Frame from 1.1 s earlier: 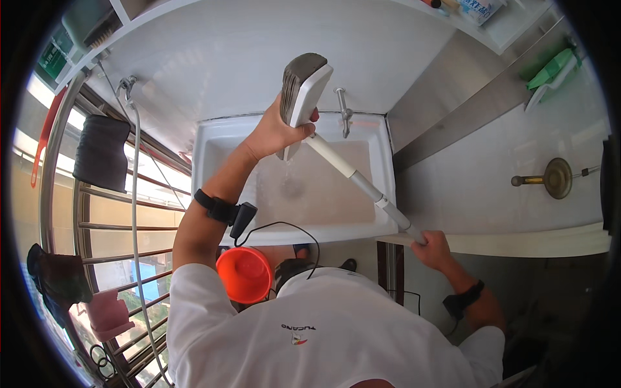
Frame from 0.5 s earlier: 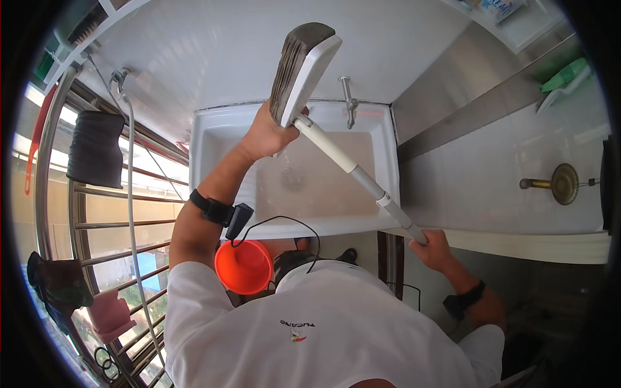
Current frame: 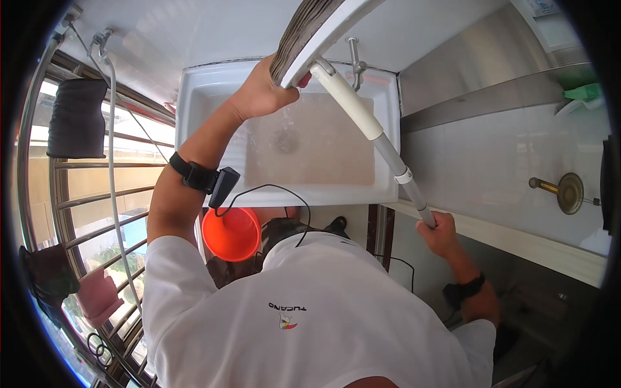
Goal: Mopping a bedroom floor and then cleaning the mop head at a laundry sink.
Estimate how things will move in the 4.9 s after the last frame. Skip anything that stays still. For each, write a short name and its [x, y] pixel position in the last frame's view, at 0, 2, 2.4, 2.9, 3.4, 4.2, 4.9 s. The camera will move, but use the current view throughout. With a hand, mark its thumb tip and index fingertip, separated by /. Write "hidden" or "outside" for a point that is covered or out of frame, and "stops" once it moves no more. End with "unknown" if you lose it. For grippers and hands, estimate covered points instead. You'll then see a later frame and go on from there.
flat mop with long silver handle: [382, 144] [397, 161] [388, 158] [368, 160] [344, 175] [355, 151] [342, 175]
blue, brown and green cloth: [49, 279] [49, 279] [49, 279] [50, 275] [36, 259] [49, 265] [49, 261]
left hand: [295, 91]/[303, 75] [309, 120]/[312, 85] [247, 131]/[242, 112] unknown
right hand: [419, 223]/[426, 229] [427, 229]/[432, 235] [419, 227]/[424, 228] [405, 230]/[410, 227] [398, 234]/[404, 234] [398, 222]/[404, 222] [396, 236]/[403, 237]

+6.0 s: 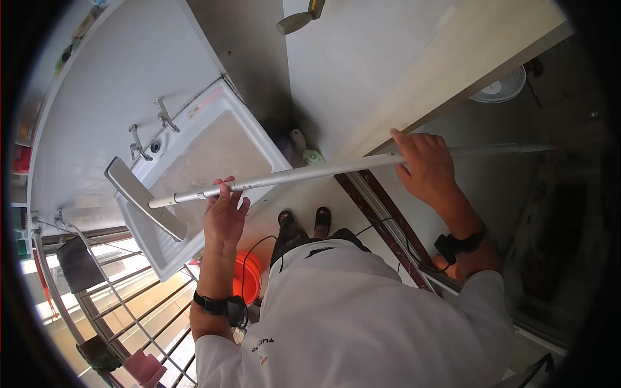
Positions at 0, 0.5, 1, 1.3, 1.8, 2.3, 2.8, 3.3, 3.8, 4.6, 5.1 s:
flat mop with long silver handle: [291, 176] [362, 180] [362, 204] [384, 209] [378, 206] [339, 199] [313, 205] [225, 221] [223, 246] [218, 247] [243, 247]
blue, brown and green cloth: [98, 355] [98, 355] [98, 355] [98, 355] [98, 355] [98, 355] [98, 355] [98, 355] [98, 355] [92, 358] [181, 286]
left hand: [221, 185]/[220, 181] [202, 178]/[213, 185] [182, 181]/[191, 206] [188, 194]/[194, 220] [176, 193]/[183, 220] [175, 190]/[182, 216] [162, 197]/[169, 219] [169, 212]/[179, 228] [172, 242]/[178, 247] [98, 372]/[92, 369] [154, 311]/[153, 294]
right hand: [398, 164]/[391, 133] [465, 163]/[476, 176] [459, 195]/[465, 198] [468, 196]/[467, 196] [460, 196]/[462, 190] [405, 205]/[405, 182] [403, 208]/[400, 191] [401, 224]/[415, 212] [360, 231]/[373, 219] [344, 231]/[357, 222] [334, 237]/[346, 229]

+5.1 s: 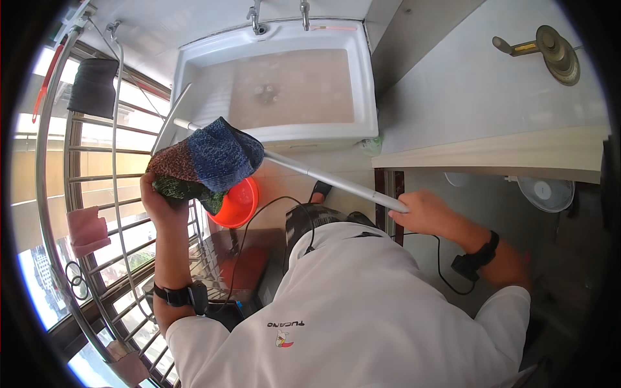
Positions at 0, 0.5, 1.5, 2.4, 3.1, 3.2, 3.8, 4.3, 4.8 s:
flat mop with long silver handle: [299, 168] [273, 160] [259, 153] [295, 167] [271, 159] [270, 154] [257, 146] [259, 151] [285, 173]
blue, brown and green cloth: [206, 163] [347, 194] [301, 173] [381, 212] [242, 191] [198, 200] [33, 209] stops
left hand: [152, 171]/[164, 152] [364, 222]/[359, 207] [337, 193]/[337, 176] [380, 196]/[374, 190] [210, 172]/[210, 173] [158, 184]/[163, 185] [42, 203]/[31, 204] [67, 173]/[60, 172] [250, 146]/[253, 147]
right hand: [394, 215]/[406, 215] [386, 218]/[398, 214] [392, 220]/[403, 214] [398, 220]/[402, 213] [392, 220]/[400, 212] [393, 219]/[400, 211] [393, 218]/[398, 208] [397, 223]/[406, 216] [397, 235]/[400, 225]

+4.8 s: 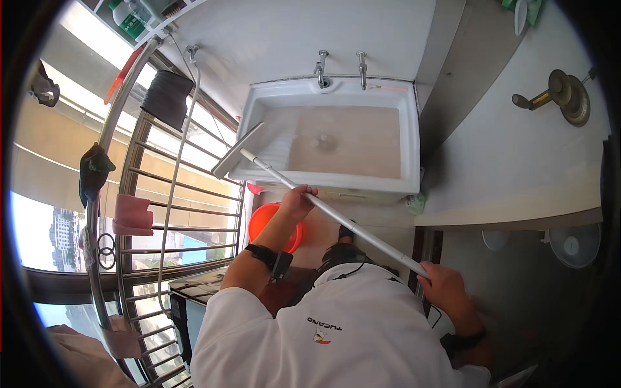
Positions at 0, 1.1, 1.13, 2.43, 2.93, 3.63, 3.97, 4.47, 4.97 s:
flat mop with long silver handle: [332, 212] [488, 296] [491, 297] [551, 331] [545, 361] hidden outside outside [487, 386]
left hand: [305, 185]/[308, 187] [416, 258]/[416, 269] [422, 261]/[421, 272] [533, 302]/[532, 303] [542, 331]/[540, 335] [530, 370]/[529, 371] [511, 385]/[511, 385] outside outside
right hand: [421, 278]/[425, 270] [499, 305]/[508, 299] [502, 306]/[511, 299] unknown

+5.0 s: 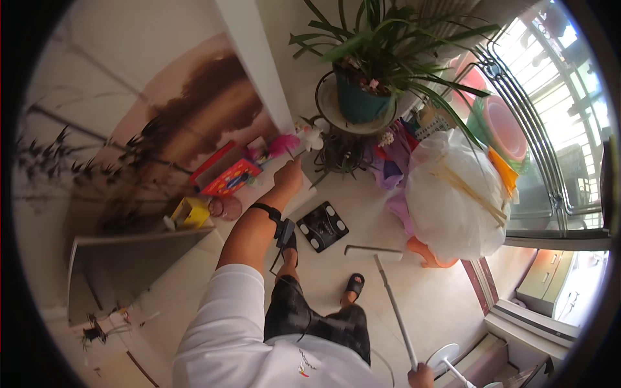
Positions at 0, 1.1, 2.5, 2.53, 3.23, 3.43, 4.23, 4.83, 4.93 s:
flat mop with long silver handle: [397, 312] [357, 282] [410, 371] [414, 371] [514, 337] [531, 322] [565, 286] [570, 278] [569, 277]
small white glue bottle: hidden hidden [434, 335] [440, 334] [532, 315] [540, 304] [572, 259] [577, 259] [578, 258]
small white bottle cap: hidden hidden hidden hidden [533, 316] [541, 306] [571, 263] [577, 262] [577, 261]
left hand: [297, 172]/[297, 163] [303, 129]/[304, 126] [438, 333]/[436, 331] [442, 333]/[441, 331] [533, 315]/[529, 316] [541, 306]/[538, 304] [573, 261]/[570, 260] [578, 260]/[576, 260] [578, 260]/[576, 259]
right hand: [412, 372]/[415, 371] [348, 346]/[353, 348] outside outside [485, 369]/[482, 370] [506, 352]/[504, 352] [554, 303]/[553, 304] [564, 287]/[563, 287] [563, 286]/[562, 286]

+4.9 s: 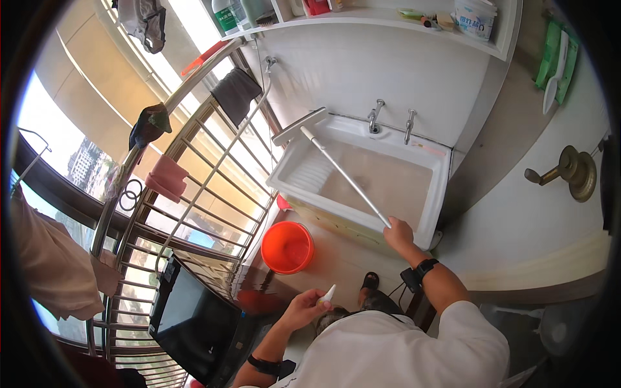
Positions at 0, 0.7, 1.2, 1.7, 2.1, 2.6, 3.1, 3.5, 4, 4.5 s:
flat mop with long silver handle: [357, 190] [364, 196] [370, 198] [377, 191] stops
small white glue bottle: [325, 299] [339, 225] [352, 228] [372, 235] [378, 243] [387, 238] [381, 227] [383, 220] [381, 216] [389, 209]
small white bottle cap: [333, 289] [351, 218] [363, 223] [377, 228] [374, 237] [379, 228] [368, 202] [373, 205] [370, 200] [366, 195]
left hand: [329, 303]/[329, 297] [343, 227]/[342, 228] [355, 231]/[352, 232] [370, 239]/[369, 235] [372, 234]/[374, 234] [377, 224]/[382, 228] [363, 194]/[369, 198] [372, 204]/[378, 204] [371, 203]/[376, 205] [356, 182]/[368, 179]
right hand: [388, 228]/[388, 222] [390, 228]/[397, 220] [394, 231]/[400, 224] [374, 231]/[372, 230] [377, 242]/[374, 248] [386, 232]/[378, 240] [380, 227]/[375, 223] [385, 214]/[374, 222] [384, 208]/[373, 222] [391, 202]/[379, 212]

